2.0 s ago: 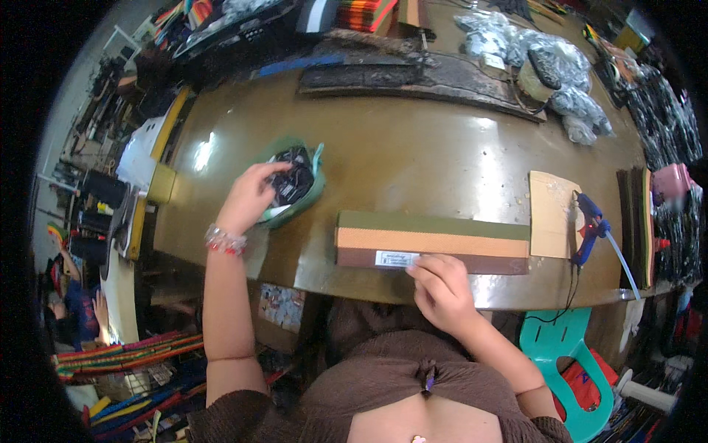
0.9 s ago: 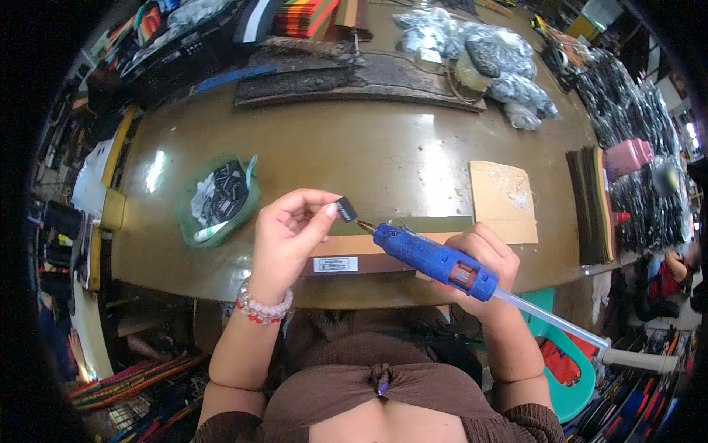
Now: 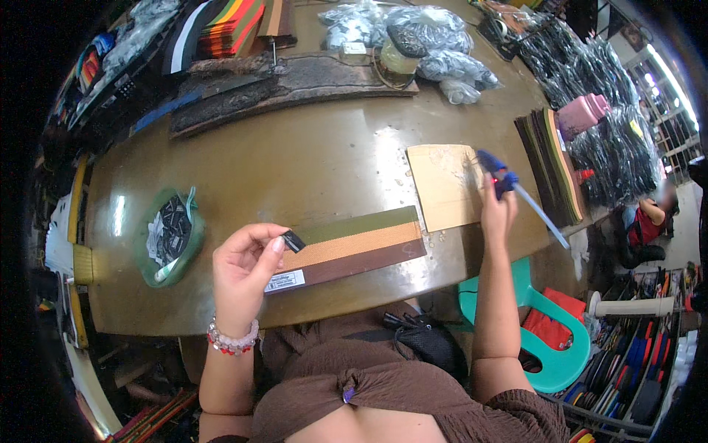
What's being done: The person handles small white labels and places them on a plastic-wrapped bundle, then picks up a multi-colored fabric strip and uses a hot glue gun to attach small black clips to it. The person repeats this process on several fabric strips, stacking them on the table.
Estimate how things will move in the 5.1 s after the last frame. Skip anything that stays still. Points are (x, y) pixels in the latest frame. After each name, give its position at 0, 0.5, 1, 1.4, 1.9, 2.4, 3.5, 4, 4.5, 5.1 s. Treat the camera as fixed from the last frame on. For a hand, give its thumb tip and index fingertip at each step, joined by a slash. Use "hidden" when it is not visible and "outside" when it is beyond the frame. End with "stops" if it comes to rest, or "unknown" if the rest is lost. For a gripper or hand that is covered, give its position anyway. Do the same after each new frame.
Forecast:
blue hot glue gun: (499, 174) (495, 183) (495, 183) (495, 183) (495, 183) (495, 183) (495, 183) (492, 181) (444, 222) (419, 263)
green, tan and brown fabric strip: (332, 248) (332, 248) (332, 248) (329, 245) (351, 261) (352, 260) (327, 160) (313, 178) stops
small black clip tag: (293, 240) (380, 329) (363, 352) (392, 287) (379, 279) (374, 279) hidden hidden hidden hidden
left hand: (280, 243)/(285, 230) (364, 339)/(376, 334) (357, 346)/(367, 338) (339, 282)/(347, 262) (362, 296)/(371, 275) (362, 297)/(369, 274) (275, 218)/(298, 181) (317, 254)/(311, 228) stops
right hand: (485, 175)/(491, 175) (399, 315)/(394, 311) (362, 354)/(359, 346) (392, 290)/(388, 288) (383, 284)/(378, 281) (381, 280)/(375, 281) (385, 199)/(384, 182) (479, 196)/(497, 179) (442, 237)/(461, 220) (425, 281)/(449, 262)

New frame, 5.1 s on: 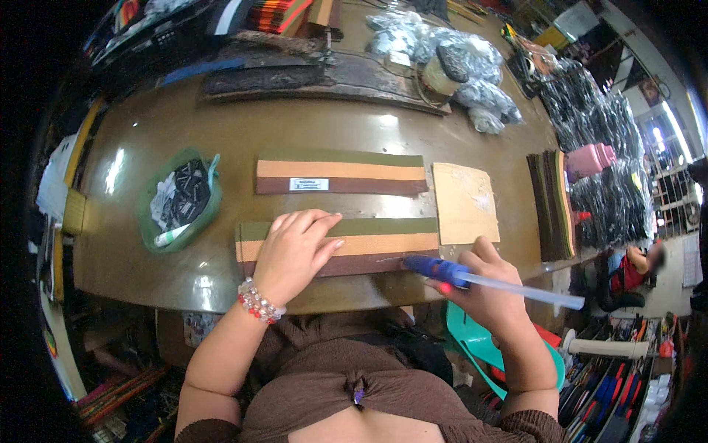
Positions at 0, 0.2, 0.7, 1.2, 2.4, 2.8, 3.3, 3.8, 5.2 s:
blue hot glue gun: (440, 270) (499, 211) (509, 212) (508, 216) (508, 216) (508, 216) (508, 216) (508, 216) (535, 187)
small white label: hidden hidden hidden (170, 188) (397, 259) (388, 262) (379, 263) (387, 262) (387, 262)
left hand: (338, 245)/(335, 218) (337, 245)/(335, 219) (302, 229)/(305, 207) (167, 198)/(160, 192) (380, 258)/(369, 255) (370, 260)/(355, 260) (355, 292)/(368, 269) (186, 183)/(183, 176) (165, 173)/(166, 163)
right hand: (437, 289)/(461, 274) (491, 230)/(499, 225) (498, 226)/(504, 223) (477, 252)/(482, 244) (409, 252)/(413, 242) (397, 255)/(406, 242) (396, 276)/(390, 264) (412, 272)/(406, 261) (531, 202)/(542, 203)

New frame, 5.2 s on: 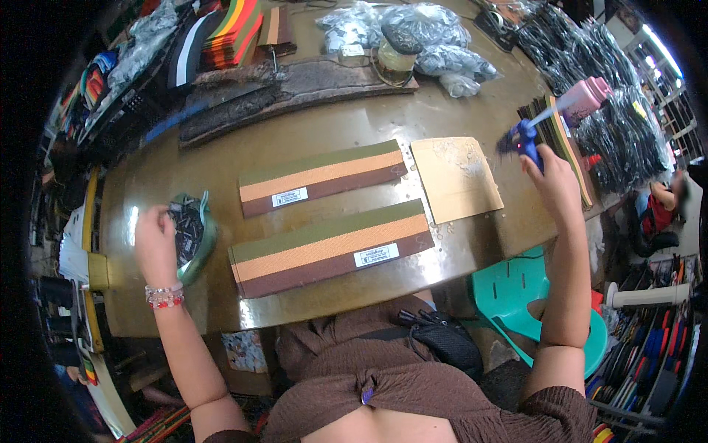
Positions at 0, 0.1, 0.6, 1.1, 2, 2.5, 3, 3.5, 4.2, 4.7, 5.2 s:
blue hot glue gun: (522, 140) (534, 134) (475, 201) (366, 270) (504, 171) (497, 176) stops
green, tan and brown fabric strip: (331, 247) (331, 247) (331, 247) (331, 247) (331, 247) (331, 247) (331, 247) (329, 244) (336, 247) (330, 246) (380, 201)
small black clip tag: hidden hidden (173, 205) (290, 232) (323, 251) (383, 346) (364, 329) (359, 290) (336, 282) (336, 273) (319, 221)
small white label: (376, 255) (376, 255) (376, 255) (376, 255) (376, 255) (376, 255) (376, 255) (383, 242) (374, 195) (367, 192) (390, 207)
left hand: (165, 220)/(165, 211) (177, 228)/(177, 220) (169, 211)/(171, 205) (279, 237)/(283, 224) (309, 254)/(315, 238) (372, 347)/(383, 343) (316, 306)/(316, 278) (291, 291)/(301, 269) (326, 301)/(332, 275) (329, 294)/(329, 281) (293, 298)/(298, 277)
right hand: (524, 157)/(538, 155) (526, 156)/(539, 146) (468, 224)/(476, 200) (356, 293)/(392, 256) (488, 187)/(507, 180) (380, 345)/(380, 337) (362, 334)/(366, 329) (363, 292)/(359, 292) (350, 284)/(343, 281) (341, 279)/(339, 284) (334, 261)/(328, 251)

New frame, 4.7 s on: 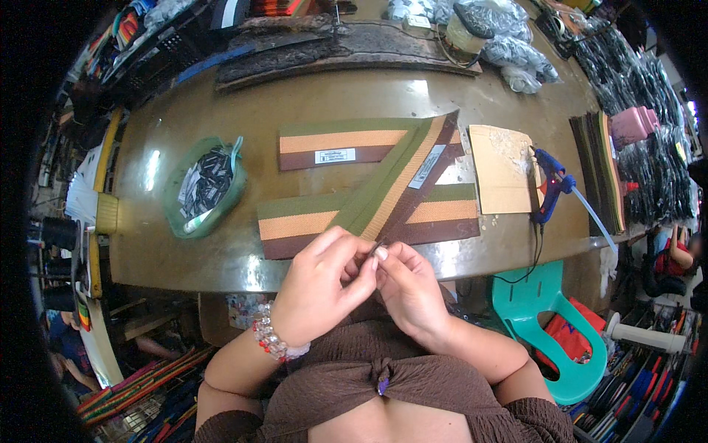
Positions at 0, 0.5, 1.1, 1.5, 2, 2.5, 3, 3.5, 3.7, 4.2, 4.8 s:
blue hot glue gun: (554, 179) (554, 179) (554, 179) (554, 179) (554, 179) (538, 163) (359, 240) (339, 244) (563, 152) (551, 178) (551, 178)
green, tan and brown fabric strip: (373, 216) (434, 178) (379, 111) (363, 42) (372, 134) stops
green, tan and brown fabric strip: hidden (371, 184) (367, 182) (377, 187) (372, 211) (364, 215) stops
small black clip tag: (378, 247) (373, 186) (366, 100) hidden hidden hidden hidden hidden hidden hidden hidden
small white label: (426, 166) (448, 187) (430, 171) (420, 162) (408, 153) stops
left hand: (368, 268)/(370, 254) (327, 267)/(336, 245) (353, 221)/(356, 184) (341, 229)/(361, 193) (368, 249)/(373, 238) (300, 231)/(301, 212) (294, 227)/(301, 203) (292, 227)/(301, 203) (289, 229)/(298, 206) (199, 204)/(198, 192) (177, 188)/(175, 183)
right hand: (382, 254)/(378, 259) (377, 234)/(372, 221) (462, 97)/(452, 86) (451, 64)/(412, 37) (552, 202)/(572, 209) (530, 183)/(551, 181) (363, 261)/(399, 236) (380, 255)/(399, 228) (546, 154)/(546, 161) (555, 206)/(563, 205) (523, 222)/(524, 219)

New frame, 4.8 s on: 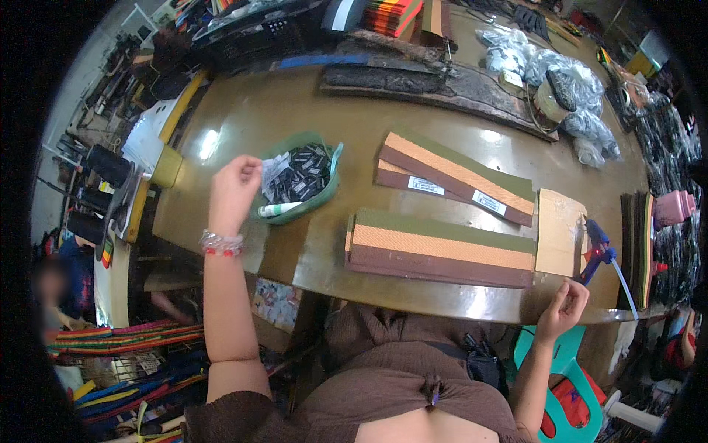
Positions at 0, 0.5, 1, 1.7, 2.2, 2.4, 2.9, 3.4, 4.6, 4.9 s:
blue hot glue gun: (597, 248) (597, 248) (597, 248) (597, 248) (597, 248) (597, 248) (597, 248) (611, 235) (552, 267) (597, 232)
small black clip tag: hidden hidden hidden hidden hidden hidden hidden (313, 144) (454, 238) (455, 243)
small white label: (269, 166) (379, 250) (413, 255) (408, 261) (401, 261) stops
left hand: (260, 169)/(257, 164) (385, 223)/(386, 206) (397, 252)/(400, 244) (392, 255)/(387, 243) (365, 261)/(373, 256) (309, 157)/(309, 149) (307, 168)/(307, 161) (302, 146)/(304, 142) (446, 235)/(453, 226) (448, 239)/(456, 230)
right hand: (566, 284)/(567, 282) (420, 256)/(426, 226) (430, 256)/(434, 251) (422, 264)/(436, 256) (384, 307)/(402, 253) (390, 307)/(407, 258) (396, 310)/(406, 269) (600, 237)/(609, 234) (531, 278)/(547, 273) (588, 232)/(591, 231)

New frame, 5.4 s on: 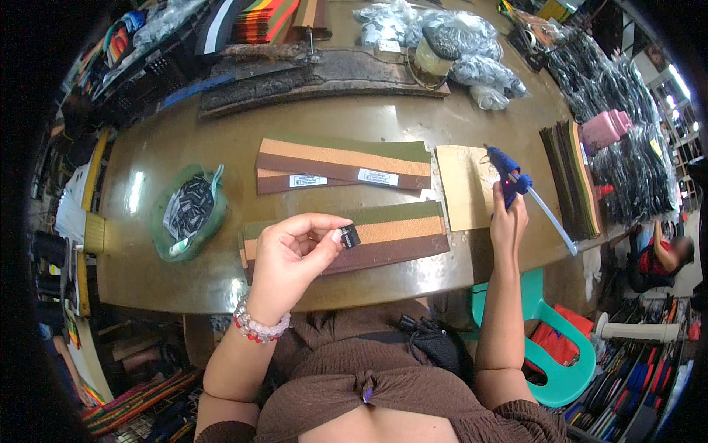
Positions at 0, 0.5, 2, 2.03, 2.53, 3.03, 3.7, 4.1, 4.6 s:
green, tan and brown fabric strip: (363, 235) (363, 235) (363, 235) (363, 235) (347, 235) (369, 232) (386, 239) (385, 266) (358, 275)
small black clip tag: (348, 236) (360, 253) (372, 305) (372, 309) (634, 266) (421, 253) (397, 243) (393, 249) (392, 248)
small white label: hidden hidden hidden hidden (290, 261) (310, 285) (342, 320) hidden hidden
left hand: (339, 236)/(348, 222) (347, 252)/(358, 238) (357, 290)/(372, 279) (357, 290)/(372, 278) (363, 265)/(369, 244) (370, 262)/(379, 244) (383, 261)/(390, 241) (386, 255)/(380, 249) (324, 286)/(319, 274)
right hand: (496, 188)/(501, 190) (438, 247)/(434, 242) (374, 306)/(372, 315) (374, 312)/(373, 320) (628, 271)/(622, 271) (423, 261)/(420, 254) (403, 250)/(400, 254) (418, 238)/(428, 221) (399, 251)/(404, 243)

